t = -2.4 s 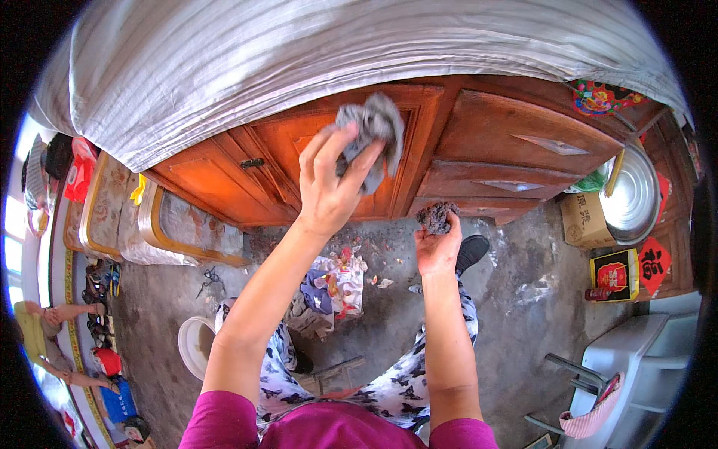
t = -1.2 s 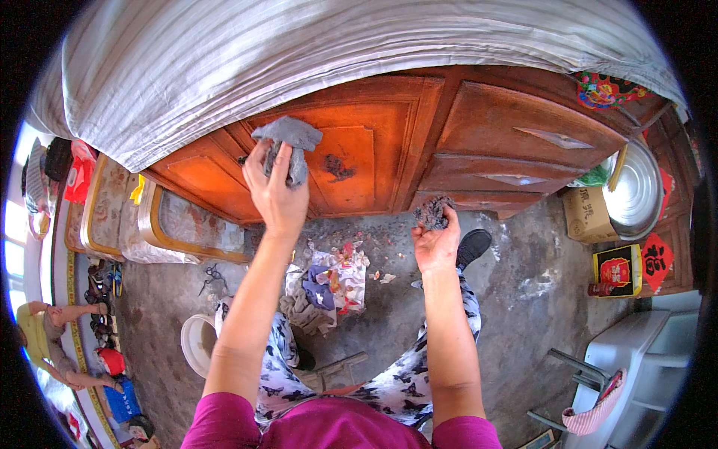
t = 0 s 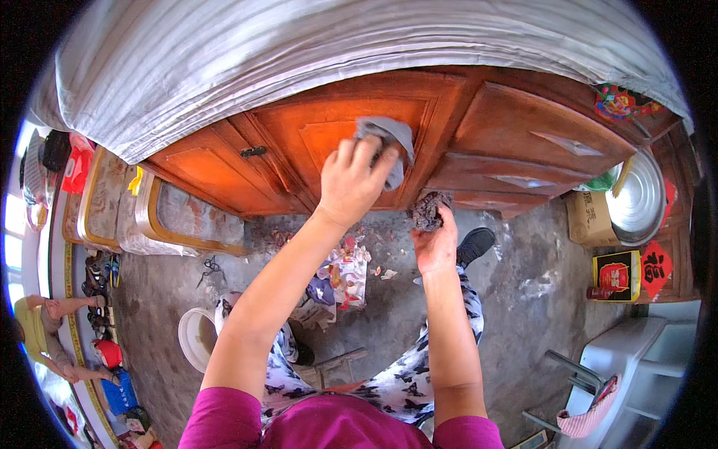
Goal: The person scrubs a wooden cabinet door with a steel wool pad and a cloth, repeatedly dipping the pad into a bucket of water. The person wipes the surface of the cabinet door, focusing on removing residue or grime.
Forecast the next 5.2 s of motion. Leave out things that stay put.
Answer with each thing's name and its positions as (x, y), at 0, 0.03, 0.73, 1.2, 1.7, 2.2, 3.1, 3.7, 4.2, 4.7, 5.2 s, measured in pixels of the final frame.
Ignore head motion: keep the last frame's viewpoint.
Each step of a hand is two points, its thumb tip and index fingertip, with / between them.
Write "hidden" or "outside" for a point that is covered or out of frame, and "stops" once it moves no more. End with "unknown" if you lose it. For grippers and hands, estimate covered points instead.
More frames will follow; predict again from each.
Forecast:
gray cloth: (387, 144) (393, 154) (403, 119) (378, 237) (357, 276) (387, 277) (382, 295) (380, 301) (376, 305) (372, 307) (368, 308)
steel wool pad: (430, 210) (429, 208) (433, 208) (419, 198) (267, 246) (218, 339) (232, 340) (238, 337) (231, 335) (242, 336) (230, 334)
left hand: (378, 166)/(389, 145) (380, 173)/(391, 153) (391, 143)/(405, 125) (397, 246)/(380, 205) (265, 247)/(264, 227) (219, 337)/(219, 342) (228, 341)/(225, 326) (238, 329)/(235, 327) (218, 326)/(232, 325) (230, 325)/(244, 326) (223, 333)/(228, 324)
right hand: (439, 203)/(432, 197) (439, 203)/(432, 197) (440, 214)/(442, 193) (422, 208)/(428, 190) (347, 248)/(346, 229) (382, 242)/(383, 236) (375, 260)/(378, 254) (374, 272)/(379, 267) (370, 280)/(375, 274) (364, 283)/(370, 277) (360, 287)/(365, 280)

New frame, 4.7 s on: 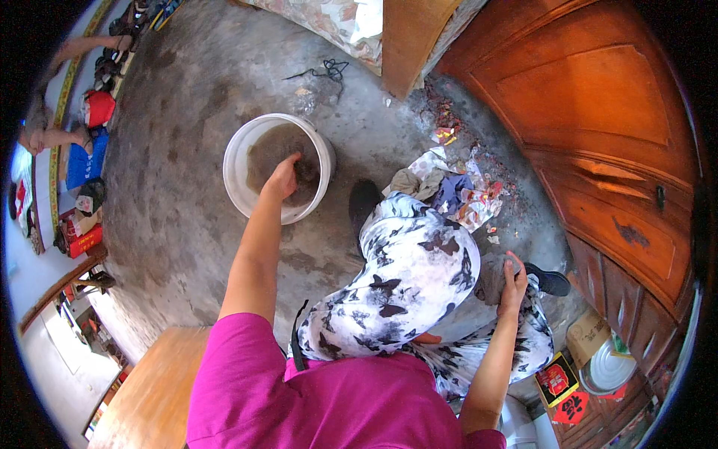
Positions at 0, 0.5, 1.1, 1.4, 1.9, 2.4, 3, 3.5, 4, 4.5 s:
gray cloth: (491, 280) (489, 277) (484, 276) (478, 272) (481, 269) (482, 269) (477, 266) (491, 278) (481, 264) (488, 258)
steel wool pad: (303, 171) (304, 170) (305, 175) (286, 173) (289, 164) (289, 178) (279, 169) (307, 175) (284, 189) (270, 178)
left hand: (300, 150)/(311, 159) (298, 165)/(309, 155) (312, 168)/(313, 162) (294, 175)/(291, 171) (297, 167)/(299, 155) (302, 166)/(310, 170) (288, 162)/(287, 161) (315, 186)/(319, 178) (288, 199)/(294, 182) (273, 192)/(280, 176)
right hand: (508, 260)/(508, 252) (502, 259)/(503, 251) (498, 262)/(501, 255) (487, 256)/(491, 247) (489, 255)/(493, 248) (490, 256)/(494, 247) (484, 250)/(490, 242) (499, 264)/(505, 256) (490, 249)/(495, 240) (510, 247)/(505, 238)

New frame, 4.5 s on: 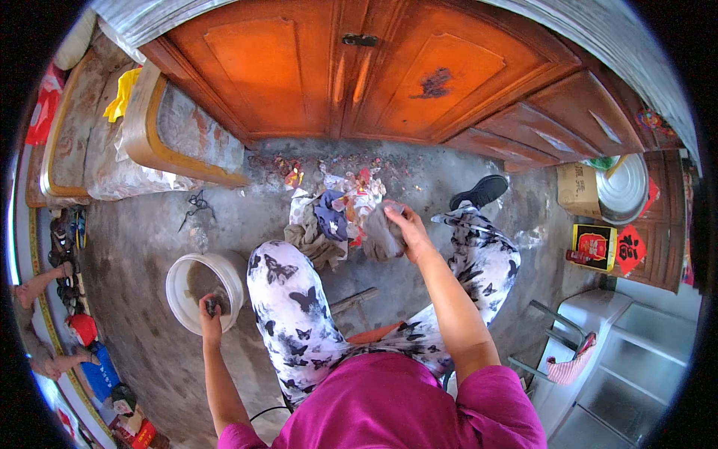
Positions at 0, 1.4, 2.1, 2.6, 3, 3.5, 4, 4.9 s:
gray cloth: (383, 233) (464, 131) (423, 116) (410, 120) (373, 134) (411, 159) (380, 143) (419, 182)
right hand: (386, 211)/(386, 206) (467, 133)/(483, 134) (416, 118)/(446, 117) (403, 122)/(427, 115) (364, 143)/(382, 131) (413, 154)/(425, 157) (369, 140)/(385, 143) (420, 177)/(425, 163)

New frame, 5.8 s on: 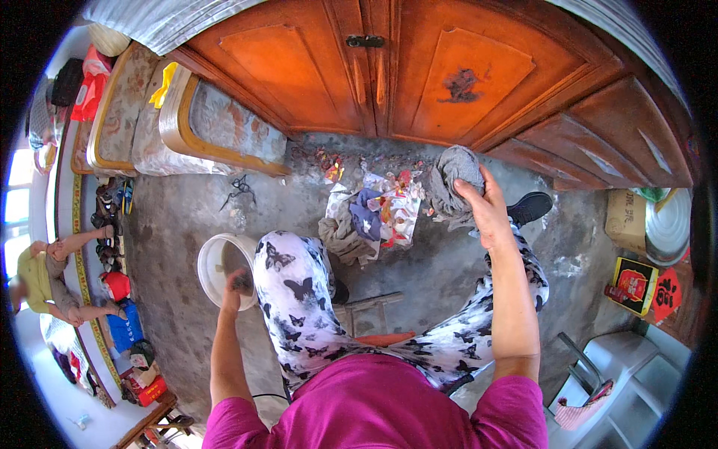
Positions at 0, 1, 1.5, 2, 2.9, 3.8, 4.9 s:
gray cloth: (454, 183) (478, 187) (475, 188) (476, 187) (482, 186) (485, 185) (503, 189)
steel wool pad: (241, 283) (333, 142) (366, 145) (369, 150) (359, 154) (369, 126) (426, 151)
left hand: (250, 296)/(257, 281) (335, 141)/(327, 136) (369, 145)/(360, 141) (373, 148)/(367, 145) (357, 143)/(351, 140) (368, 122)/(364, 119) (434, 152)/(428, 151)
right hand: (456, 181)/(462, 164) (485, 190)/(496, 173) (480, 190)/(490, 173) (480, 187)/(487, 171) (487, 188)/(492, 169) (490, 187)/(496, 171) (509, 189)/(514, 175)

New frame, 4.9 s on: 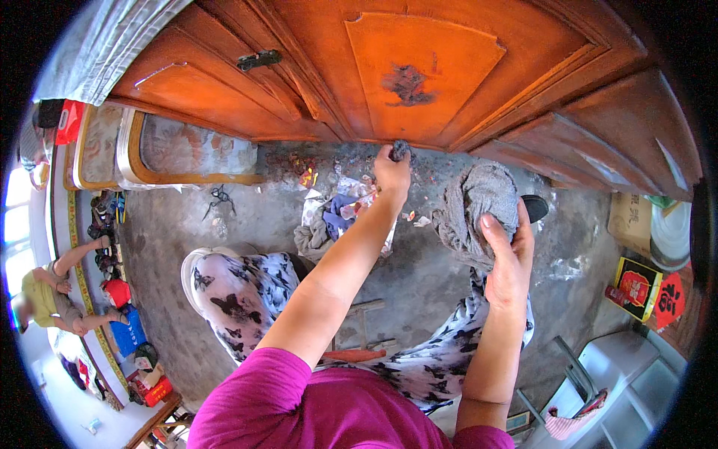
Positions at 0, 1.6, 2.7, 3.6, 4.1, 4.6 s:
gray cloth: (477, 211) (352, 249) (311, 247) (273, 122) (272, 128) (272, 130)
steel wool pad: (399, 152) (411, 197) (441, 160) (419, 153) (444, 159) (444, 159)
left hand: (408, 152)/(402, 152) (362, 214)/(366, 199) (304, 185)/(302, 203) (239, 116)/(258, 102) (245, 112)/(254, 103) (242, 114)/(252, 105)
right hand: (484, 214)/(494, 190) (430, 189)/(418, 185) (438, 153)/(445, 158) (417, 148)/(427, 154) (444, 152)/(450, 156) (444, 151)/(454, 161)

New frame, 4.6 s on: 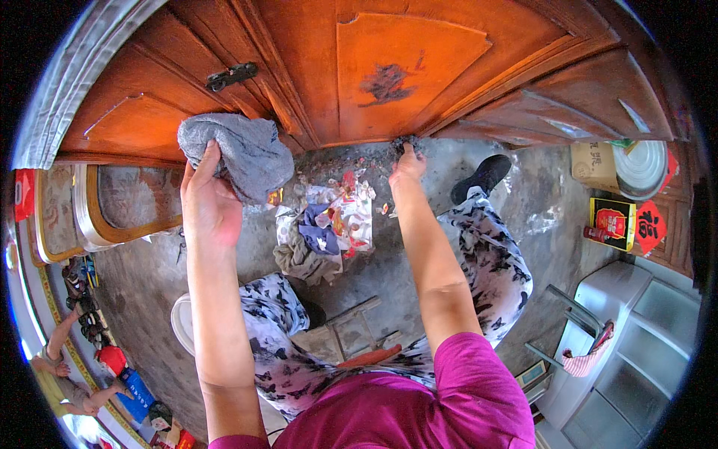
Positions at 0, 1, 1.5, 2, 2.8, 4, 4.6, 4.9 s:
gray cloth: (240, 154) (247, 140) (245, 143) (245, 141) (251, 135) (241, 143) (245, 139) (250, 137)
steel wool pad: (406, 147) (415, 133) (485, 91) (539, 54) (485, 104) (534, 64) (526, 70) (452, 126)
left hand: (206, 143)/(214, 131) (227, 128)/(226, 119) (225, 130)/(222, 124) (226, 131)/(222, 122) (232, 123)/(226, 116) (224, 133)/(219, 126) (229, 128)/(224, 120) (231, 127)/(225, 118)
right hand: (405, 140)/(415, 147) (420, 125)/(431, 127) (485, 86)/(497, 94) (536, 50)/(563, 52) (494, 95)/(506, 92) (539, 58)/(555, 62) (531, 66)/(543, 63) (449, 126)/(456, 125)

